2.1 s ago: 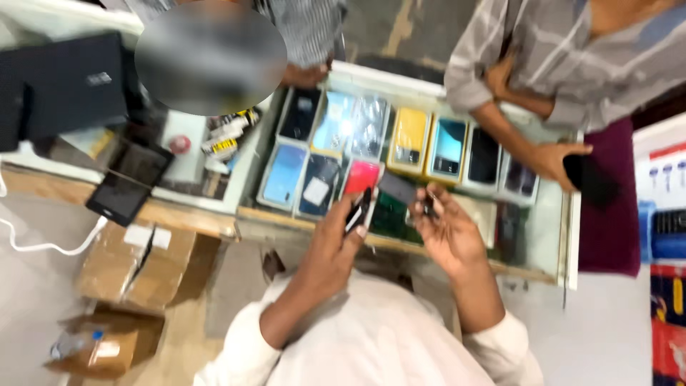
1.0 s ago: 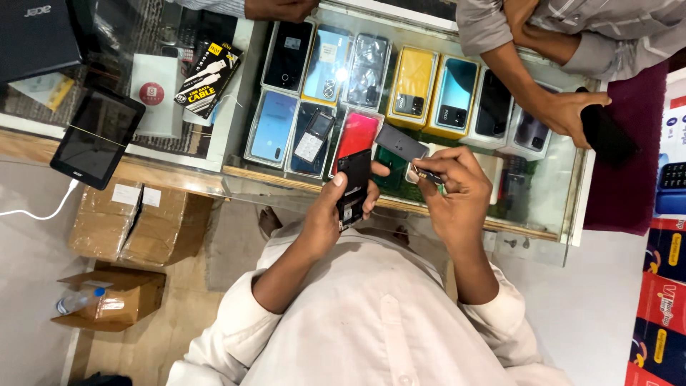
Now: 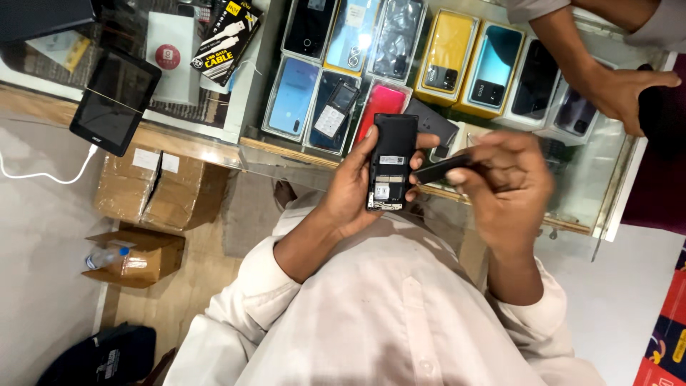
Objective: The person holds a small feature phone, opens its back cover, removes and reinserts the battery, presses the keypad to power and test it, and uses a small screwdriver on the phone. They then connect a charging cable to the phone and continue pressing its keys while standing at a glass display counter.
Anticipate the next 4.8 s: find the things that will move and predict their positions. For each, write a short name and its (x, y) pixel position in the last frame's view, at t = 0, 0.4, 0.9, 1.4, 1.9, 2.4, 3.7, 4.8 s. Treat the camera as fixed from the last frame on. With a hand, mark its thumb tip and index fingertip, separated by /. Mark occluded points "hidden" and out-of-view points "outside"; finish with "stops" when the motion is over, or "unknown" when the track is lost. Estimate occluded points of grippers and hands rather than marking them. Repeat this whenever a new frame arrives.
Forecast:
black feature phone: (391, 162) (385, 166) (377, 155) (370, 116) (384, 66) (394, 101) (422, 101) (456, 63)
black phone battery: (442, 168) (391, 189) (376, 170) (368, 132) hidden hidden hidden hidden
left hand: (372, 124)/(433, 137) (362, 133)/(415, 139) (354, 117)/(403, 122) (347, 76)/(411, 86) (399, 62)/(380, 22) (397, 126)/(387, 124) (427, 123)/(425, 117) (457, 86)/(449, 81)
right hand: (455, 167)/(475, 142) (394, 194)/(393, 168) (377, 179)/(372, 149) (364, 161)/(366, 113) (390, 112)/(389, 93) (416, 125)/(414, 120) (436, 120)/(435, 118) (467, 88)/(468, 86)

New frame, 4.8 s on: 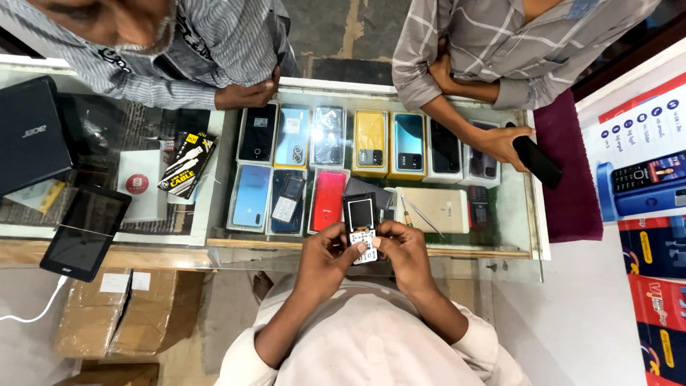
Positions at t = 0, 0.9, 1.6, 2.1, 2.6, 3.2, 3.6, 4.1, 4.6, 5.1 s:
black feature phone: (361, 228) (351, 223) (346, 223) (343, 225) (346, 231) (322, 227) (267, 236) (250, 227) (246, 229) (307, 215)
left hand: (364, 247)/(358, 245) (354, 241)/(351, 233) (350, 243)/(347, 233) (347, 246)/(346, 235) (351, 251)/(346, 243) (326, 243)/(325, 235) (274, 247)/(273, 236) (262, 238)/(256, 227) (255, 242)/(253, 231) (316, 224)/(311, 212)
right hand: (375, 241)/(375, 239) (364, 235)/(364, 235) (361, 236)/(362, 237) (359, 239)/(360, 237) (362, 243)/(363, 242) (352, 236)/(344, 223) (383, 225)/(344, 164) (296, 195)/(217, 171) (354, 201)/(303, 185) (395, 182)/(338, 162)

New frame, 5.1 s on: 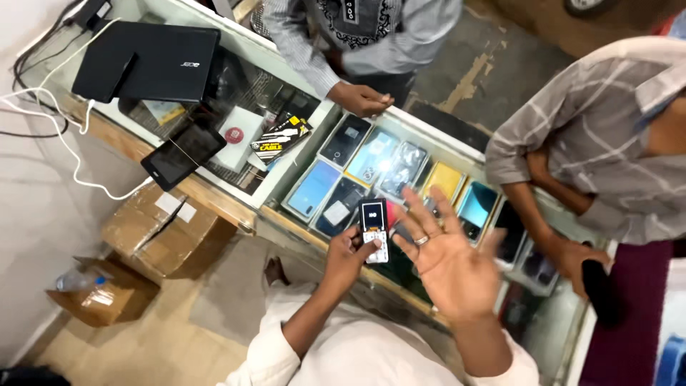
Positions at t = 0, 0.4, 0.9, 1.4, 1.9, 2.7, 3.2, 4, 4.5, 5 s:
black feature phone: (374, 229) (374, 226) (358, 209) (369, 226) (356, 223) (355, 229) (350, 236) (313, 210) (327, 224) (310, 222)
left hand: (378, 241)/(378, 229) (372, 234)/(378, 227) (353, 212)/(361, 212) (368, 228)/(375, 234) (366, 221)/(370, 227) (357, 234)/(369, 240) (356, 243)/(364, 242) (320, 218)/(326, 211) (331, 233)/(340, 224) (321, 229)/(325, 222)
right hand: (485, 236)/(435, 198) (389, 258)/(387, 254) (363, 237)/(353, 251) (368, 253)/(359, 263) (364, 248)/(357, 262) (368, 254)/(359, 271) (408, 261)/(403, 258) (402, 259)/(406, 260) (379, 232)/(364, 201) (368, 236)/(353, 207)

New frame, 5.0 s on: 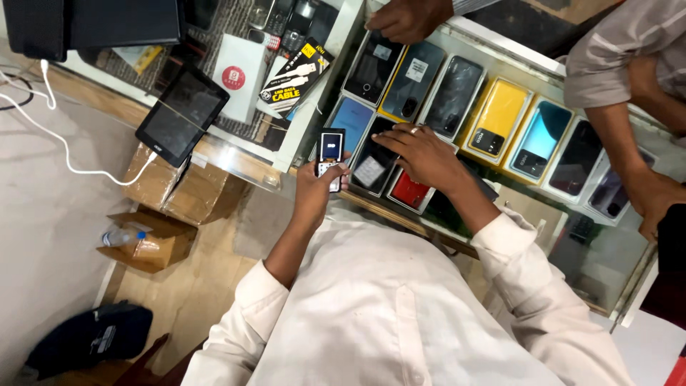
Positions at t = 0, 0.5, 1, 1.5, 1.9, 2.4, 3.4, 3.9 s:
black feature phone: (330, 161) (328, 162) (357, 225) (362, 180) (387, 191) (386, 191) (428, 197) (428, 202)
phone front cover with keypad: (374, 161) (398, 188) (493, 270) (460, 211) (433, 232) (428, 234) (494, 265) (505, 265)
left hand: (343, 167)/(347, 157) (353, 170)/(350, 157) (413, 254)/(402, 230) (394, 200)/(389, 176) (418, 222)/(414, 197) (413, 222)/(410, 202) (441, 213)/(454, 186) (413, 192)/(453, 182)
right hand: (397, 166)/(376, 136) (424, 209)/(442, 158) (522, 303)/(534, 191) (463, 193)/(451, 194) (440, 201)/(420, 219) (432, 199)/(415, 225) (493, 268)/(482, 243) (505, 273)/(490, 246)

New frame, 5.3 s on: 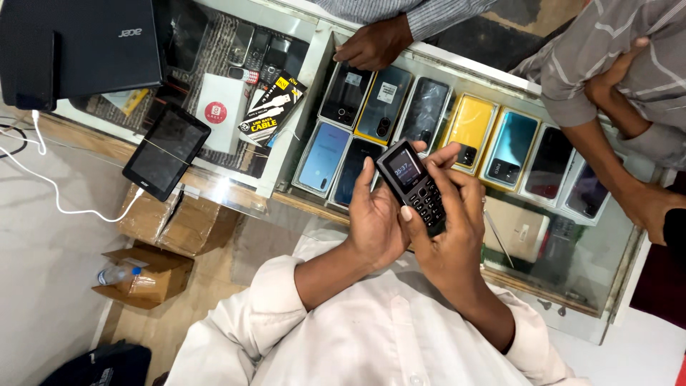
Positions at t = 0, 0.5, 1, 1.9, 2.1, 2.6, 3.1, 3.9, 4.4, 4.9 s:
black feature phone: (414, 188) (415, 193) (410, 218) (399, 229) (399, 222) (375, 213) (372, 203) (373, 215) (366, 213) (367, 191)
phone front cover with keypad: (414, 188) (415, 193) (410, 218) (399, 229) (399, 222) (375, 213) (372, 203) (373, 215) (366, 213) (367, 191)
left hand: (366, 155)/(425, 147) (409, 177)/(440, 157) (406, 205)/(439, 185) (385, 202)/(432, 200) (393, 193)/(425, 190) (374, 174)/(386, 173) (360, 160)/(373, 155) (332, 178)/(360, 181) (324, 188)/(342, 187) (318, 164)/(337, 165)
right hand: (404, 207)/(431, 165) (404, 221)/(435, 184) (425, 222)/(428, 214) (421, 230)/(424, 225) (417, 230)/(424, 233) (393, 249)/(406, 237) (384, 246)/(395, 226) (386, 251)/(400, 243) (385, 233)/(396, 228) (365, 198)/(373, 181)

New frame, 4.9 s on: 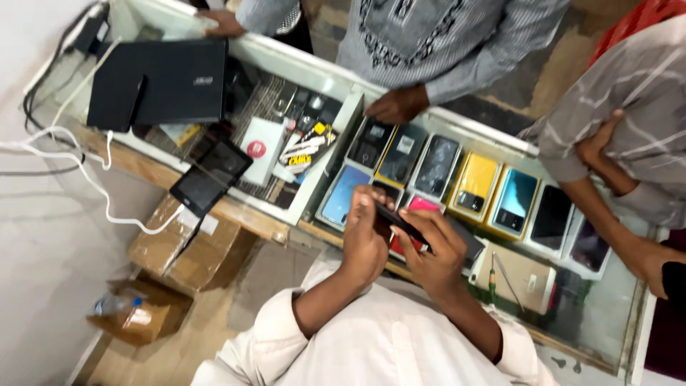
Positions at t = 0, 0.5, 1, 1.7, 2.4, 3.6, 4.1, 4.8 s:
black feature phone: (399, 222) (389, 213) (383, 225) (378, 228) (399, 229) (468, 250) (470, 275) outside
phone front cover with keypad: (399, 222) (389, 213) (383, 225) (378, 228) (399, 229) (468, 250) (470, 275) outside
left hand: (359, 195)/(374, 198) (345, 183)/(365, 194) (365, 194)/(365, 198) (365, 211)/(377, 187) (394, 210)/(410, 215) (463, 249)/(472, 260) (455, 268)/(465, 271) (440, 323)/(451, 324)
right hand: (396, 228)/(406, 212) (409, 235)/(422, 220) (402, 244)/(411, 235) (393, 260)/(404, 237) (404, 237)/(390, 233) (454, 277)/(448, 275) (467, 298)/(460, 290) outside

